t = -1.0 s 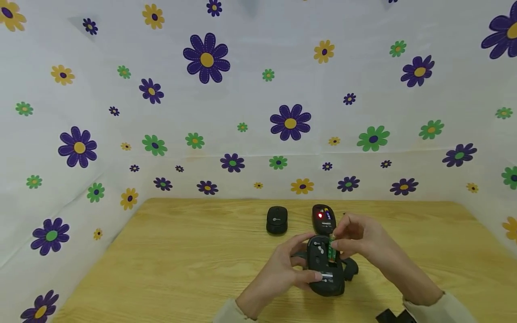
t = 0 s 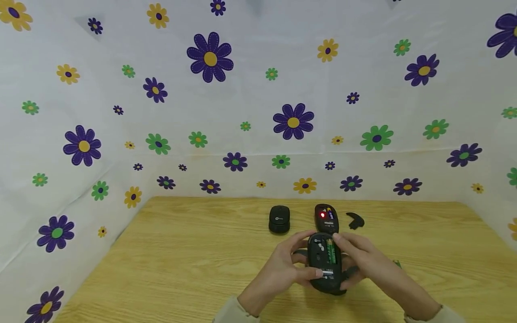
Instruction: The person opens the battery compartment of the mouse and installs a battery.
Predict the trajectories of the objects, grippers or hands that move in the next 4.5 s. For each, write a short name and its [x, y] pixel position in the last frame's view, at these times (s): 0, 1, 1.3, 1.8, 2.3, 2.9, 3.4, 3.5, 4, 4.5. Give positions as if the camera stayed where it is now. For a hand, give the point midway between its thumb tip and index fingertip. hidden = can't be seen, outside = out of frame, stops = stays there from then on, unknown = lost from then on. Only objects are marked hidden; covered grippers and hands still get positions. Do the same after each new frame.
black wireless mouse: [326, 263] [323, 265] [324, 266] [316, 262] [300, 252] [286, 248] [280, 255] [279, 256] [275, 262] [274, 266]
green AA battery: [331, 251] [330, 257] [330, 259] [323, 253] [305, 243] [292, 240] [286, 247] [285, 248] [281, 255] [279, 258]
left hand: [320, 248] [319, 252] [320, 253] [312, 248] [293, 242] [279, 240] [272, 246] [271, 248] [268, 255] [266, 259]
right hand: [327, 235] [320, 242] [319, 246] [316, 244] [307, 241] [298, 242] [290, 250] [289, 251] [284, 259] [284, 260]

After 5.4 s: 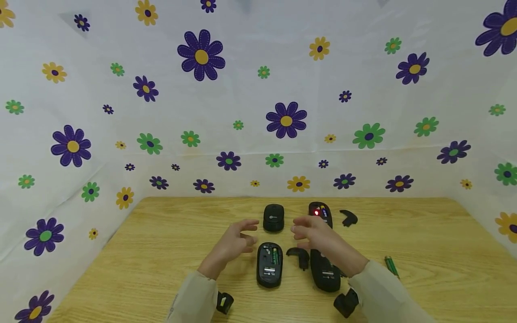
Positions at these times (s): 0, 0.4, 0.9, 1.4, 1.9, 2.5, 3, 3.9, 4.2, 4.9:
black wireless mouse with white logo: [274, 217] [274, 217] [274, 217] [274, 217] [274, 217] [273, 217] [272, 210] [272, 209] [276, 212] [286, 218]
left hand: [259, 229] [260, 222] [260, 217] [261, 214] [261, 211] [265, 211] [266, 204] [266, 202] [270, 205] [279, 210]
right hand: [292, 223] [292, 215] [293, 210] [292, 207] [286, 206] [280, 209] [280, 204] [281, 202] [285, 206] [294, 211]

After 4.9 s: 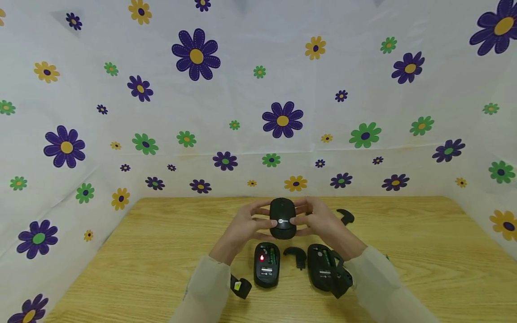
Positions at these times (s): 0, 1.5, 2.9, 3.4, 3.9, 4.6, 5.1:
black wireless mouse with white logo: [283, 218] [297, 238] [313, 256] [313, 256] [315, 256] [316, 247] [314, 251]
left hand: [276, 210] [289, 227] [303, 245] [304, 243] [304, 248] [305, 243] [305, 241]
right hand: [291, 211] [308, 229] [323, 245] [324, 245] [322, 249] stops

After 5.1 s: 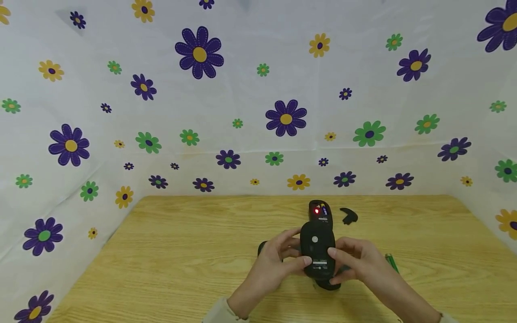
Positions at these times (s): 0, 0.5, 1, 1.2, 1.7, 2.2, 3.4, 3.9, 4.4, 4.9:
black wireless mouse with white logo: [317, 250] [319, 258] [321, 264] [320, 264] [318, 264] [318, 266] [308, 266] [306, 268] [305, 268] [302, 269]
black battery compartment cover: [322, 233] [324, 240] [326, 247] [325, 246] [324, 246] [323, 243] [314, 210] [307, 204] [298, 202] [293, 207]
left hand: [308, 240] [313, 247] [316, 252] [316, 252] [315, 252] [314, 253] [306, 253] [304, 255] [303, 254] [299, 255]
right hand: [324, 248] [322, 237] [320, 244] [319, 244] [318, 244] [318, 242] [314, 207] [308, 202] [301, 201] [296, 204]

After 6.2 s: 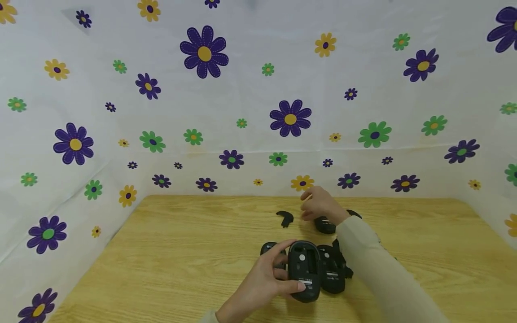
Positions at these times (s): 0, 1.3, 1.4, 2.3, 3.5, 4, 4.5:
black wireless mouse with white logo: [304, 271] [312, 270] stops
green AA battery: [397, 267] [397, 267] [397, 267] [397, 267] [397, 267] [396, 269] [387, 259]
right hand: [301, 204] [337, 216] [341, 218] [374, 227] [394, 252] [390, 258] unknown

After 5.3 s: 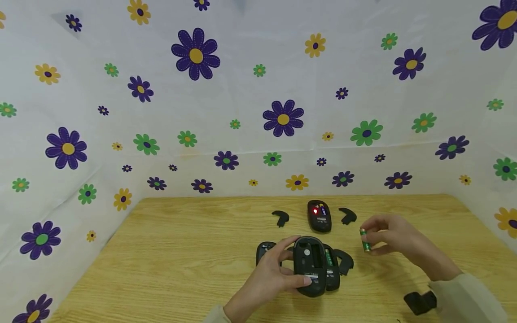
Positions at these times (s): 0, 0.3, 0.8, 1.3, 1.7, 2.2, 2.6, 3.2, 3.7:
green AA battery: [365, 240] [361, 238] [353, 236] [340, 236] [329, 241] [323, 244] [321, 250] stops
right hand: [360, 231] [356, 229] [348, 227] [335, 226] [325, 229] [321, 231] [321, 235] [318, 235] [312, 241]

